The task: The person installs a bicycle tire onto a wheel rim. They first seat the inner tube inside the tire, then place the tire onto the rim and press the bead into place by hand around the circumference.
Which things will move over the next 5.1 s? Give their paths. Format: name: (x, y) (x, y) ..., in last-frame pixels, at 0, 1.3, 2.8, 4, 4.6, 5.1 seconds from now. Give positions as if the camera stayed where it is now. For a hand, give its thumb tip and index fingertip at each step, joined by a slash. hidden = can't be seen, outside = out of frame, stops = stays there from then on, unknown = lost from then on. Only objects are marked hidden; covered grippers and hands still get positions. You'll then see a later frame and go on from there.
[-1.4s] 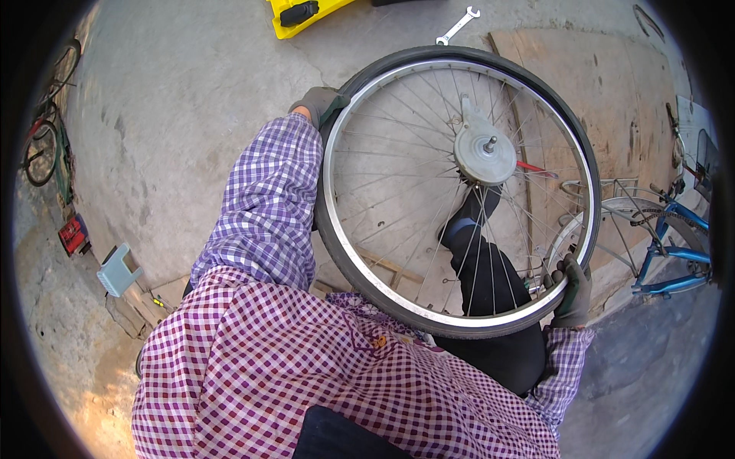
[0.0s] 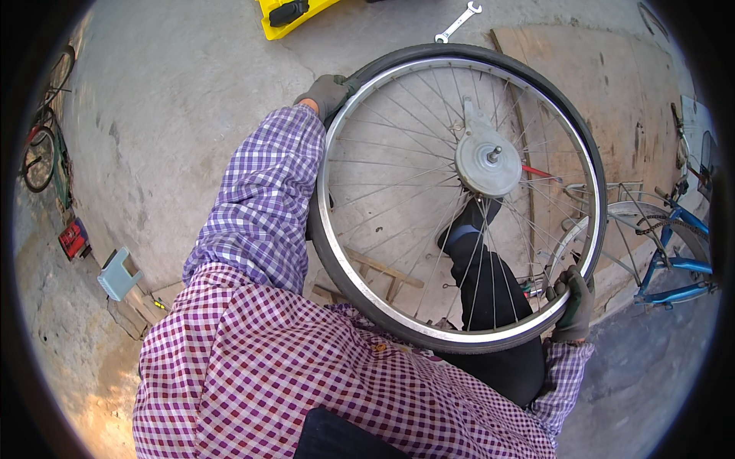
spoked bicycle wheel with black tire: (471, 186) (482, 182) (490, 185) (486, 184) (475, 183) (484, 185)
left hand: (357, 85)/(350, 86) (354, 62)/(349, 66) (381, 70)/(376, 58) (375, 66)/(373, 50) (365, 78)/(358, 68) (368, 63)/(371, 61)
right hand: (575, 270)/(573, 266) (584, 279)/(583, 274) (589, 282)/(590, 275) (585, 283)/(584, 276) (579, 275)/(579, 268) (586, 281)/(585, 276)

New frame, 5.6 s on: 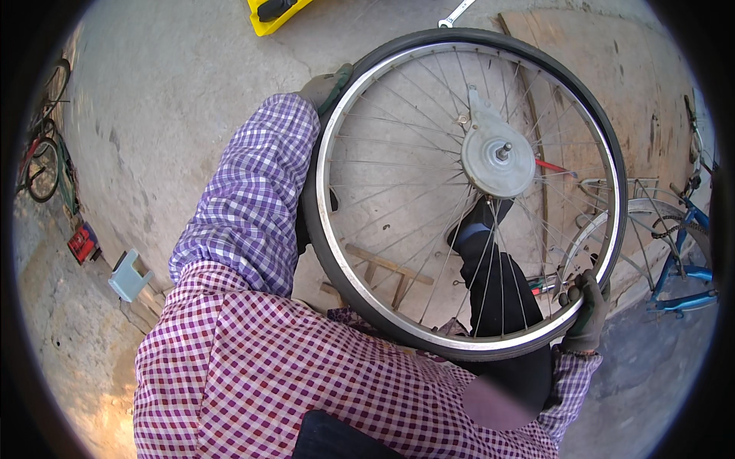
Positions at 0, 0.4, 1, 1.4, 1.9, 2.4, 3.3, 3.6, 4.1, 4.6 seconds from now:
spoked bicycle wheel with black tire: (480, 181) (461, 182) (551, 186) (539, 175) (521, 180) (527, 176) (573, 167) (563, 167) (542, 158) (522, 161)
left hand: (349, 68)/(344, 86) (350, 74)/(338, 88) (439, 97)/(408, 87) (421, 85)/(395, 86) (408, 83)/(388, 78) (395, 63)/(371, 54) (451, 48)/(437, 36) (447, 58)/(432, 46) (431, 73)/(417, 55) (413, 101)/(394, 84)
right hand: (589, 275)/(589, 270) (583, 282)/(583, 275) (640, 224)/(641, 216) (643, 180)/(632, 184) (640, 187)/(633, 188) (651, 197)/(646, 196) (649, 221)/(634, 212) (639, 216)/(630, 210) (620, 208)/(612, 202) (602, 198)/(602, 188)

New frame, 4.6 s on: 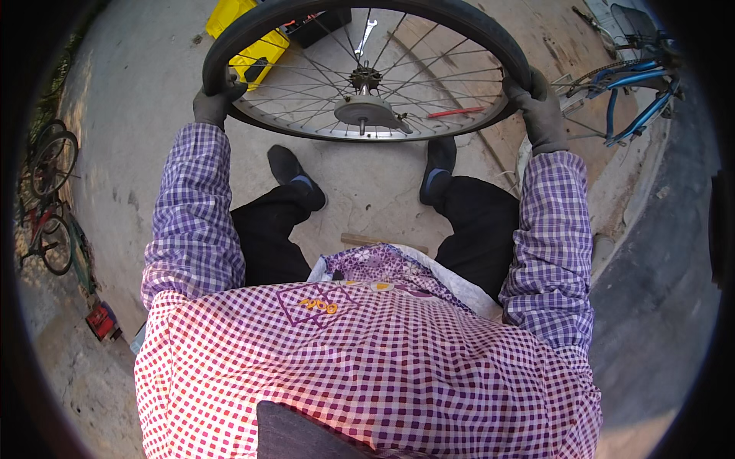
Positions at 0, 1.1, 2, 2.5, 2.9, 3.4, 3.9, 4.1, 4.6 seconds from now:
spoked bicycle wheel with black tire: (364, 84) (362, 75) (325, 93) (301, 123) (309, 120) (273, 117) (259, 124) (268, 119) (251, 122)
left hand: (244, 87)/(230, 80) (228, 74)/(222, 62) (311, 35)/outside (328, 69)/(315, 46) (344, 71)/(326, 47) (297, 75)/(286, 53) (281, 73)/(269, 57) (302, 70)/(292, 50) (276, 65)/(282, 43)
right hand: (506, 83)/(509, 70) (515, 69)/(519, 53) (455, 71)/(469, 51) (404, 94)/(415, 72) (408, 92)/(415, 56) (361, 80)/(373, 62) (328, 87)/(346, 62) (330, 72)/(335, 45) (301, 81)/(305, 54)

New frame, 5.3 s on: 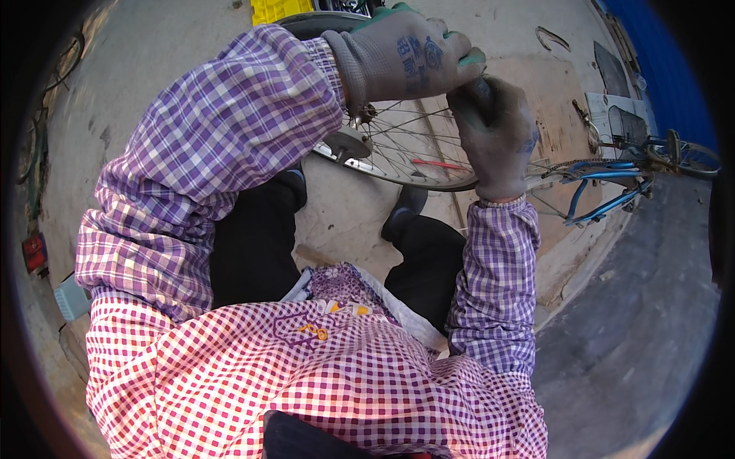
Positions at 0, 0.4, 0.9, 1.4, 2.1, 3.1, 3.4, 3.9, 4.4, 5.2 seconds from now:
spoked bicycle wheel with black tire: (361, 117) (390, 124) (393, 112) (385, 118) (429, 116) (421, 117) (412, 111) (435, 112) (439, 109) (424, 121)
left hand: (445, 68)/(471, 53) (462, 89)/(476, 77) (478, 88)/(489, 80) (475, 91)/(484, 84) (495, 88)/(509, 82) (487, 75)/(513, 61) (497, 73)/(499, 54) (530, 86)/(532, 68) (525, 80)/(525, 63) (497, 80)/(503, 52)
right hand: (456, 95)/(483, 80) (486, 126)/(495, 112) (495, 130)/(498, 110) (492, 138)/(494, 117) (514, 143)/(515, 123) (519, 122)/(532, 101) (509, 107)/(532, 87) (538, 111)/(554, 97) (542, 100)/(549, 92) (506, 112)/(532, 101)

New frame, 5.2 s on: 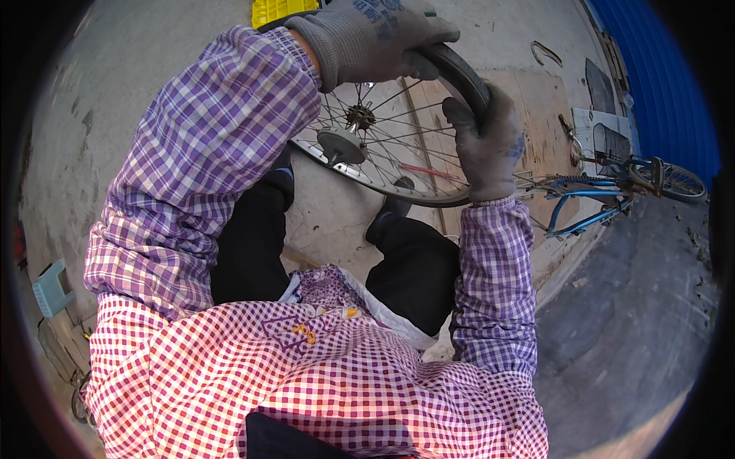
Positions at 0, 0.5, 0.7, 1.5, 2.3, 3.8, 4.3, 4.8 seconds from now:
spoked bicycle wheel with black tire: (356, 120) (356, 118) (352, 117) (368, 116) (338, 127) (322, 135) (391, 153) (356, 157)
left hand: (427, 68)/(432, 39) (431, 55)/(443, 21) (432, 42)/(441, 13) (440, 66)/(446, 46) (422, 82)/(421, 47) (246, 57)/(250, 27) (304, 69)/(305, 34) (328, 91)/(319, 63)
right hand: (446, 102)/(477, 88) (455, 100)/(484, 89) (457, 96)/(487, 87) (463, 99)/(492, 87) (485, 65)/(452, 90) (511, 87)/(485, 104) (474, 114)/(499, 88) (488, 145)/(502, 122)

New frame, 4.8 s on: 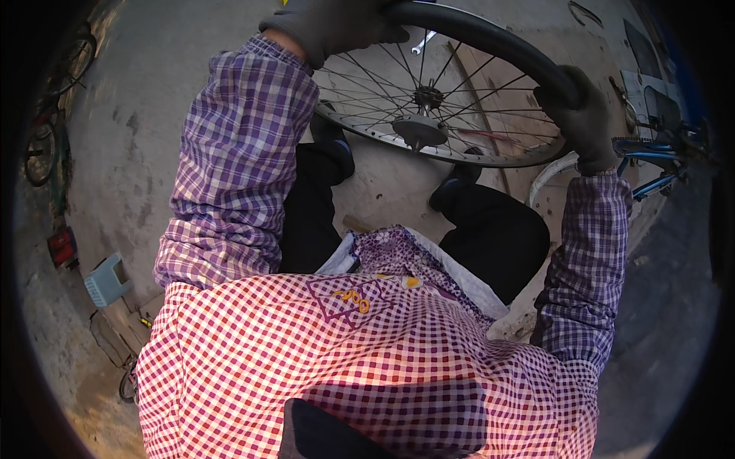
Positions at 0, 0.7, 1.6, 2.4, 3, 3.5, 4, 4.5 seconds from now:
spoked bicycle wheel with black tire: (426, 102) (397, 89) (465, 96) (496, 110) (516, 114) (522, 124) (524, 128) (538, 113)
left hand: (401, 36)/(390, 13) (315, 27)/(311, 7) (391, 23)/(381, 1) (410, 32)/(409, 12) (431, 41)/(426, 20) (461, 49)/(460, 26) (456, 52)/(453, 29) (467, 44)/(449, 29)
right hand: (540, 92)/(548, 72) (525, 79)/(530, 63) (512, 24)/(512, 9) (541, 45)/(531, 32) (522, 45)/(518, 28) (501, 37)/(492, 19) (507, 46)/(498, 17) (533, 59)/(525, 32)

